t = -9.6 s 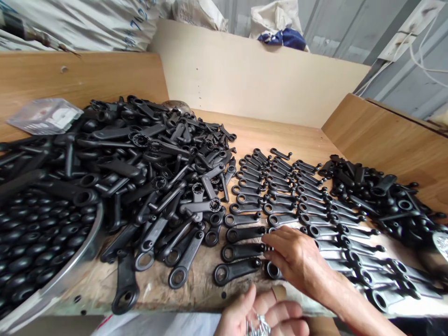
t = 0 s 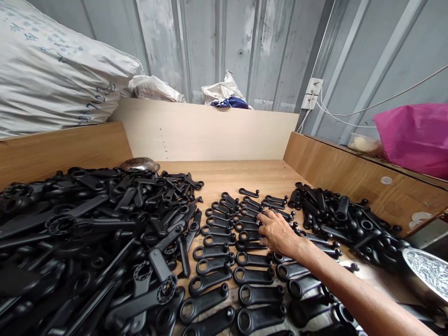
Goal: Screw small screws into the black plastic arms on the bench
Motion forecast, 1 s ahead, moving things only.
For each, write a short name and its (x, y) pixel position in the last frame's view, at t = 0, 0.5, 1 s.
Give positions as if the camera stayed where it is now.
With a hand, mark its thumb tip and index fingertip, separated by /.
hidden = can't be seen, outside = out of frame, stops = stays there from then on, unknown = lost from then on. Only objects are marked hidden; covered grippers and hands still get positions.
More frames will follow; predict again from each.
right hand: (261, 242)/(262, 238) (260, 242)/(261, 237) outside

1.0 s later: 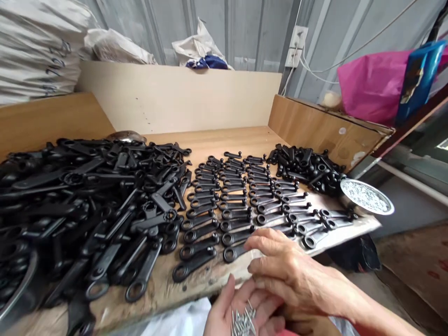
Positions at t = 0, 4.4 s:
handful of small silver screws: (243, 321) (264, 273)
left hand: (241, 274)/(261, 279) (263, 238)/(282, 262)
right hand: (258, 274)/(256, 280) (271, 271)/(274, 275)

